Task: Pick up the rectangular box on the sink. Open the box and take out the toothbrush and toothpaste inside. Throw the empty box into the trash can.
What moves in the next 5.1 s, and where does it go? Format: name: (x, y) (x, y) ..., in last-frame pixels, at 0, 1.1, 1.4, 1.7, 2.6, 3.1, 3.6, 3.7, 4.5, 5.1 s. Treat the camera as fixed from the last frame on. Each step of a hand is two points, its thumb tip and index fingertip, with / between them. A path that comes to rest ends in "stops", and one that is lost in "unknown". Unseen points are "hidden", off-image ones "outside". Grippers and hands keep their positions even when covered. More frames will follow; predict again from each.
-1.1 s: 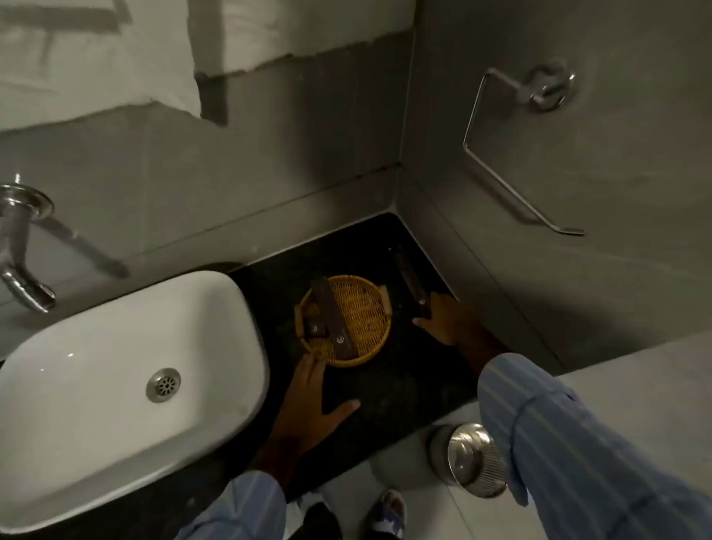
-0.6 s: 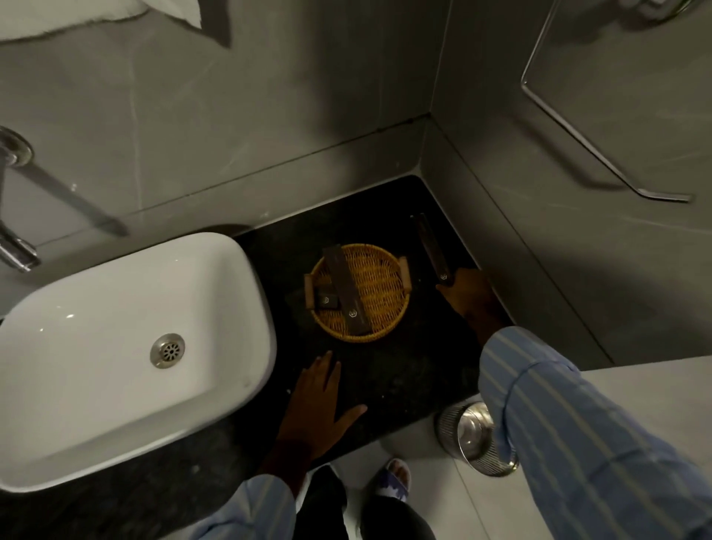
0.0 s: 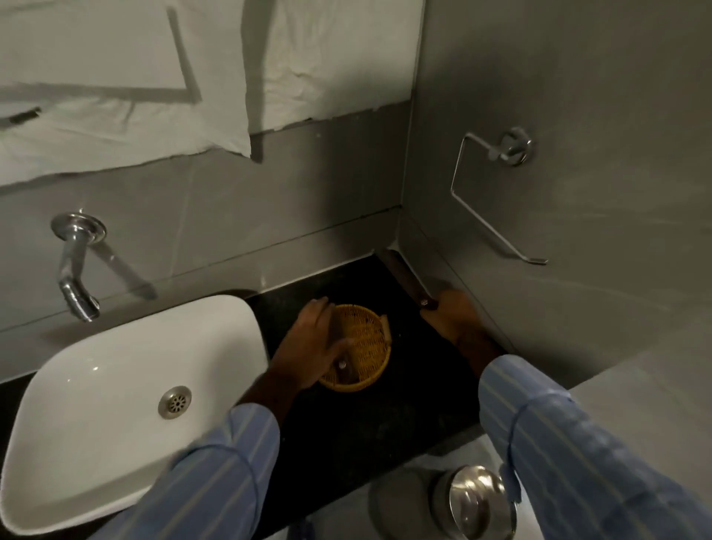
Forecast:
long dark brown box: (405, 278) (362, 213) (367, 213) (379, 201) (361, 124) (397, 109) (434, 47) (452, 30) (440, 310) (486, 481)
white toothbrush: hidden hidden hidden hidden hidden hidden (352, 189) (345, 188) (387, 309) (471, 455)
small red and blue toothpaste tube: hidden hidden hidden hidden hidden (338, 215) (334, 230) (326, 234) (387, 338) (458, 484)
left hand: (351, 332)/(331, 297) (296, 174)/(305, 168) (316, 175)/(309, 174) (323, 186)/(320, 185) (304, 195)/(311, 199) (339, 206)/(345, 206) (332, 223)/(334, 218) (324, 228)/(327, 222) (386, 336)/(389, 336) (460, 480)/(459, 477)
right hand: (423, 304)/(432, 308) (418, 268)/(414, 244) (415, 264)/(431, 233) (395, 207)/(385, 216) (354, 128)/(362, 141) (392, 113)/(396, 126) (433, 48)/(434, 60) (447, 32)/(448, 43) (448, 320)/(441, 319) (507, 488)/(500, 486)

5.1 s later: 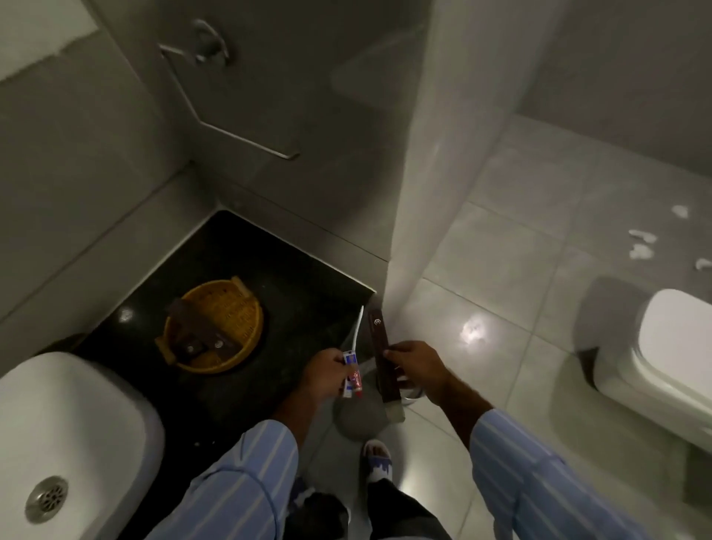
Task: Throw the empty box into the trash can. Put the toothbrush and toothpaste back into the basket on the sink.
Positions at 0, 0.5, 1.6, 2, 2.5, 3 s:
long dark brown box: (382, 355) (425, 381) (392, 375) (392, 375) hidden hidden
white toothbrush: (354, 345) (385, 348) (318, 318) (290, 306) (213, 274) (222, 281)
small red and blue toothpaste tube: (354, 373) (379, 377) (333, 322) (241, 295) (173, 290) (197, 295)
left hand: (354, 369)/(352, 367) (381, 369)/(375, 366) (335, 327)/(336, 320) (240, 298)/(231, 286) (174, 287)/(168, 277) (200, 293)/(194, 286)
right hand: (385, 351)/(382, 353) (433, 368)/(430, 376) (350, 331)/(352, 329) (289, 312)/(284, 306) (205, 267)/(212, 264) (216, 273)/(224, 274)

